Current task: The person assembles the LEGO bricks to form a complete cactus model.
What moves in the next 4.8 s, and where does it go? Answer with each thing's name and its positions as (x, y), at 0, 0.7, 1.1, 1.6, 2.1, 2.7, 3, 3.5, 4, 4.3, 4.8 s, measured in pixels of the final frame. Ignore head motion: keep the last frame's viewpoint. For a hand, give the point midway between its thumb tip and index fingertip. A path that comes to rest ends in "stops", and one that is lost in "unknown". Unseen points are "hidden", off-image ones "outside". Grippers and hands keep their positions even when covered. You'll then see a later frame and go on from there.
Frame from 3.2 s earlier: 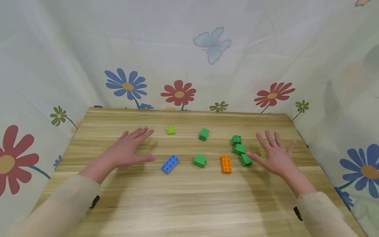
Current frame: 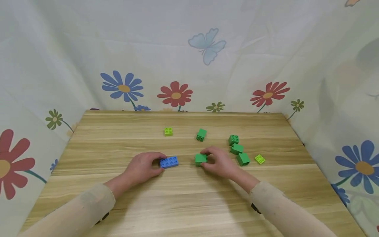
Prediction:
blue 2x4 brick: (169, 162) (168, 163) (168, 162) (167, 162) (174, 155) (189, 155) (191, 157) (192, 157) stops
green 2x2 brick: (201, 159) (209, 161) (207, 161) (201, 162) (200, 163) (199, 163) (198, 164) (197, 164) stops
left hand: (162, 163) (161, 164) (161, 163) (161, 162) (167, 156) (182, 155) (185, 156) (186, 156) stops

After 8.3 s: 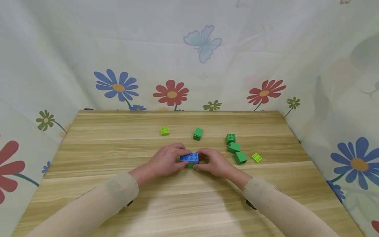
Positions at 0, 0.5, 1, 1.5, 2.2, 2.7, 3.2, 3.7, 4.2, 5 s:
left hand: (187, 158) (187, 158) (184, 155) (186, 157) (186, 158) (185, 157) (173, 150) (163, 144) (159, 135) (162, 130)

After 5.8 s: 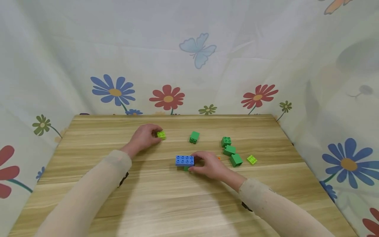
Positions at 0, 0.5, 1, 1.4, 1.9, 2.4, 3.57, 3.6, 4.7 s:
lime green 2x2 brick: (161, 135) (172, 140) (185, 151) (187, 155) (189, 156) stops
left hand: (159, 135) (170, 140) (183, 151) (185, 156) stops
right hand: (186, 163) (186, 163) (184, 163) (185, 163) (185, 164) (185, 164) (185, 164) (185, 164) (206, 156)

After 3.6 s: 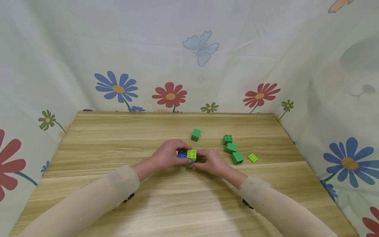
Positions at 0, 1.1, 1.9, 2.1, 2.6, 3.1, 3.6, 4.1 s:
orange 2x4 brick: (220, 156) (220, 156) (217, 162) (217, 161) (214, 161) (214, 161) (214, 162) (211, 154)
right hand: (187, 161) (207, 154) (213, 160) (212, 160) (213, 161) (211, 159) (210, 161) (207, 155)

